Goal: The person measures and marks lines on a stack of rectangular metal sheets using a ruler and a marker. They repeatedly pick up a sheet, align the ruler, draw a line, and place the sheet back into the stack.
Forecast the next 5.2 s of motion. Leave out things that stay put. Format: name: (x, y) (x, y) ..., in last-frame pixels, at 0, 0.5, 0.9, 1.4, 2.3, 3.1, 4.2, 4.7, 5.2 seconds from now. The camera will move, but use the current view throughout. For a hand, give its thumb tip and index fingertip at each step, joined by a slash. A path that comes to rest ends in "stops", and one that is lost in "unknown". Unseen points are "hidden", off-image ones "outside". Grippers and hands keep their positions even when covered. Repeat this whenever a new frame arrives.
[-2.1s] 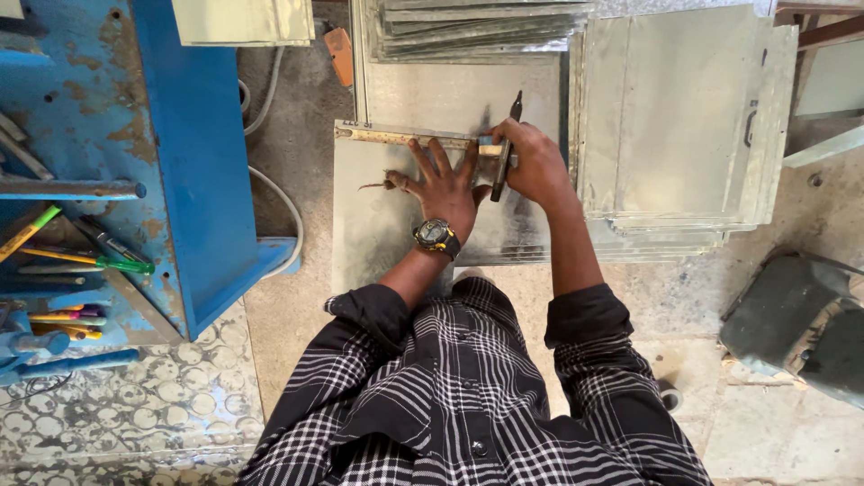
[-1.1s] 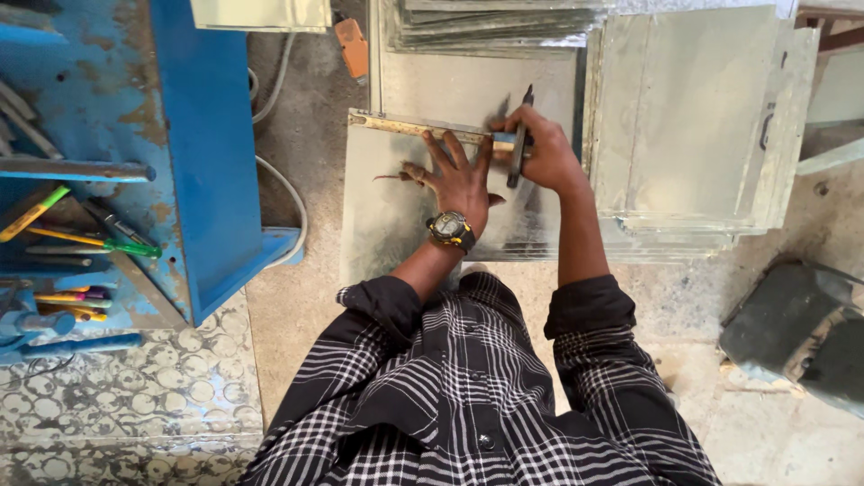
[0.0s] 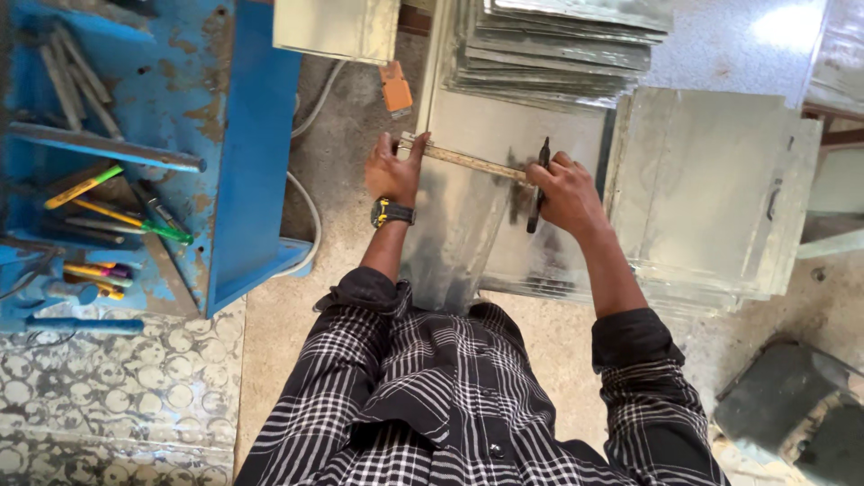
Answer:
tape measure: (475, 163) (474, 171) (473, 170) (471, 166) (506, 178) stops
black marker: (539, 186) (539, 209) (534, 210) (534, 209) (574, 167) (557, 167) stops
rectangular metal sheet: (445, 227) (436, 231) (434, 229) stops
left hand: (430, 136)/(397, 146) (421, 138)/(392, 150) (412, 142)/(393, 143) (430, 145)/(397, 139) (496, 171)/(412, 135) stops
right hand: (549, 192)/(535, 179) (545, 211)/(532, 202) (540, 207)/(526, 201) (539, 209)/(524, 202) (549, 153)/(546, 160) (532, 173)/(534, 165) stops

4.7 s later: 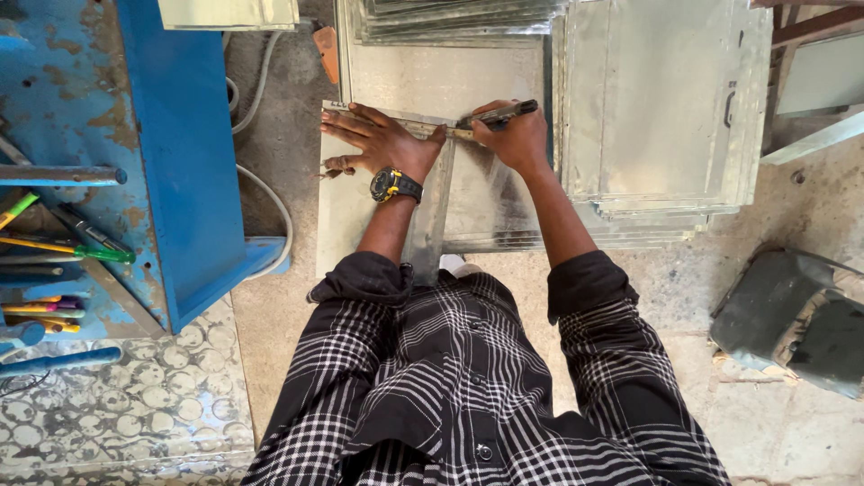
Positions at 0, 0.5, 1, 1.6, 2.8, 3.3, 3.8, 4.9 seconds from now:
tape measure: (454, 134) (454, 134) (458, 134) (454, 133) (399, 214) (397, 221) (406, 228) (419, 235)
black marker: (501, 115) (503, 115) (508, 111) (486, 146) (471, 233) (464, 238) (462, 243) (461, 246)
rectangular metal sheet: (383, 197) (383, 197) (383, 197) (383, 196) (385, 128) (389, 131) (383, 139) (381, 139)
left hand: (442, 128)/(348, 104) (443, 128)/(348, 103) (445, 129)/(349, 103) (445, 126)/(349, 100) (275, 206)/(299, 192) (320, 197)/(314, 194) (351, 211)/(333, 204) (428, 226)/(354, 208)
right hand: (475, 123)/(479, 113) (477, 122)/(479, 113) (479, 111)/(483, 101) (483, 143)/(472, 130) (471, 242)/(464, 235) (466, 244)/(453, 236) (463, 250)/(454, 241) (456, 251)/(448, 237)

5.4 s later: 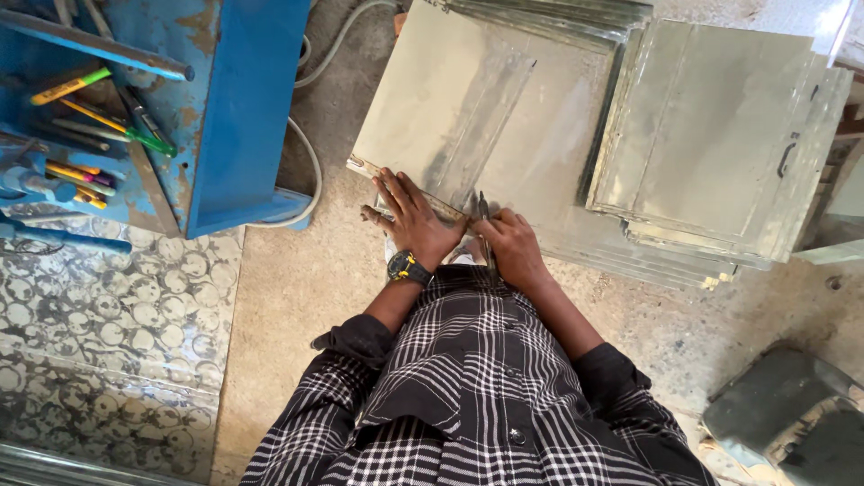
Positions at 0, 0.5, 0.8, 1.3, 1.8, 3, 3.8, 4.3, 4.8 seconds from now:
tape measure: (448, 213) (464, 226) (468, 229) (471, 223) (468, 215) (483, 237) (484, 236) (485, 236) (462, 212)
black marker: (486, 235) (514, 221) (497, 245) (502, 239) (508, 220) (509, 212) (511, 212) (511, 211) (491, 250)
right hand: (477, 242)/(475, 225) (485, 213)/(484, 204) (469, 265)/(489, 243) (492, 248)/(490, 226) (484, 225)/(484, 211) (479, 216)/(483, 205) (483, 211)/(484, 198) (484, 211)/(484, 200) (476, 251)/(482, 235)

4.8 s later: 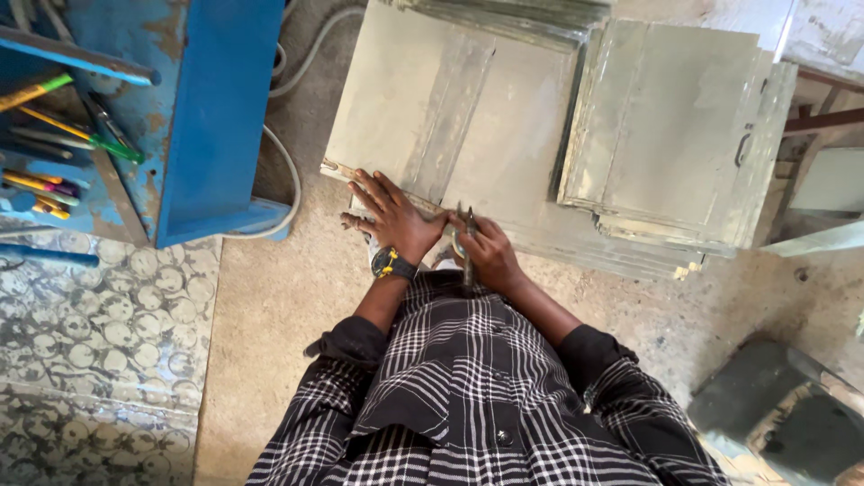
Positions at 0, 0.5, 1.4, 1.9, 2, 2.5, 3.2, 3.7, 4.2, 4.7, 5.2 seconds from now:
tape measure: (439, 213) (419, 202) (538, 211) (597, 216) (620, 214) (715, 230) (687, 357) (719, 274) (520, 155) (511, 206) (522, 224)
black marker: (468, 250) (475, 233) (555, 233) (618, 239) (642, 239) (734, 265) (716, 396) (740, 309) (550, 169) (536, 219) (550, 241)
rectangular metal sheet: (409, 103) (409, 103) (409, 103) (409, 103) (409, 103) (409, 103) (409, 103) (409, 103) (353, 99) outside outside
left hand: (452, 212)/(374, 175) (293, 149)/(328, 152) outside outside outside outside outside outside (311, 38)/(308, 47) outside outside
right hand: (454, 251)/(459, 235) (454, 229)/(469, 225) (540, 202)/(569, 217) (605, 207)/(635, 225) (625, 206)/(658, 223) (728, 225)/(755, 252) (711, 353)/(723, 381) (735, 274)/(746, 301) (529, 143)/(554, 141) (521, 194)/(540, 197) (537, 214)/(555, 218)

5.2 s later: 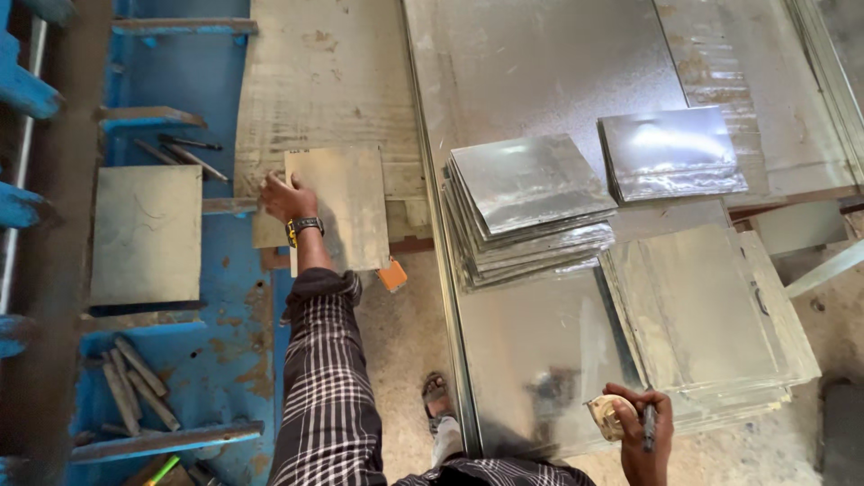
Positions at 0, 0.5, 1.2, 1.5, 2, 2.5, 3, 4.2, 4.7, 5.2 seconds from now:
tape measure: (612, 416) (606, 402) (638, 389) (645, 391) (612, 403) (523, 349) (573, 324) (494, 313) stops
black marker: (648, 425) (640, 411) (673, 388) (679, 389) (653, 417) (583, 397) (608, 359) (559, 323) stops
rectangular metal sheet: (337, 209) (356, 230) stops
rectangular metal sheet: (529, 182) (529, 182) (501, 241) (484, 323) (525, 381) (525, 381) (511, 377) (496, 379) stops
left hand: (291, 161)/(261, 158) (489, 196)/(467, 156) (504, 298)/(493, 260) (502, 390)/(485, 355) (576, 380)/(578, 397) (457, 309)/(451, 321) (486, 328)/(440, 309) (440, 309)/(425, 312) (430, 318)/(427, 326) (427, 319)/(425, 333)
right hand: (621, 402)/(638, 400) (612, 391)/(629, 385) (644, 378)/(660, 371) (651, 378)/(666, 369) (620, 406)/(640, 396) (584, 388)/(571, 381) (609, 355)/(596, 347) (562, 318)/(539, 311) stops

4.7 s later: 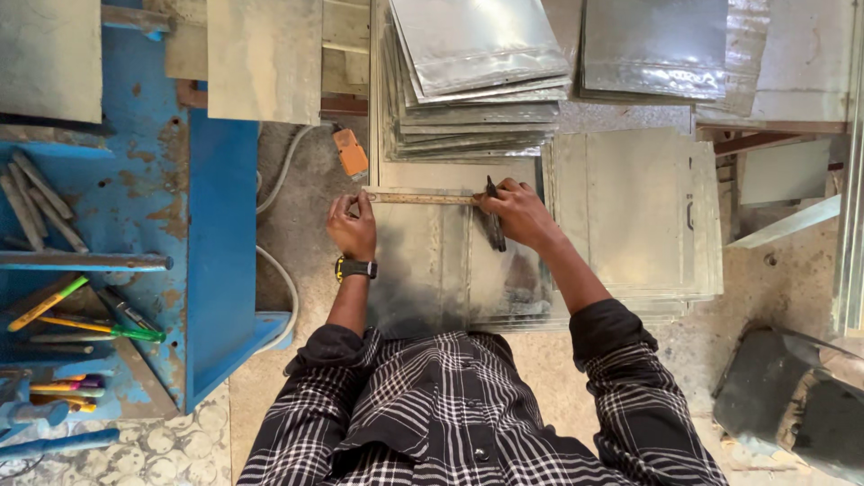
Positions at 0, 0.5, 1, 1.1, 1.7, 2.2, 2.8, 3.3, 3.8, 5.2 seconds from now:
tape measure: (429, 198) (429, 201) (431, 195) (431, 202) (426, 323) (427, 322) (427, 314) (428, 197) (430, 206) (428, 336)
black marker: (495, 213) (493, 212) (496, 214) (496, 225) (492, 338) (493, 331) (497, 328) (496, 217) (497, 216) (495, 351)
rectangular metal sheet: (417, 263) (417, 263) (419, 260) (421, 260) (417, 245) (416, 245) (416, 245) (417, 255) (416, 271) (417, 250)
left hand: (363, 191)/(360, 199) (360, 192)/(357, 206) (360, 183)/(358, 189) (357, 190)/(355, 194) (359, 319)/(355, 315) (357, 317)/(355, 315) (357, 312)/(353, 308) (360, 181)/(354, 181) (360, 202)/(357, 203) (364, 333)/(361, 335)
right hand: (500, 211)/(483, 205) (499, 214)/(482, 202) (502, 219)/(482, 202) (502, 229)/(485, 216) (496, 342)/(480, 329) (500, 336)/(479, 323) (497, 328)/(479, 315) (498, 215)/(483, 202) (506, 225)/(484, 205) (499, 350)/(486, 341)

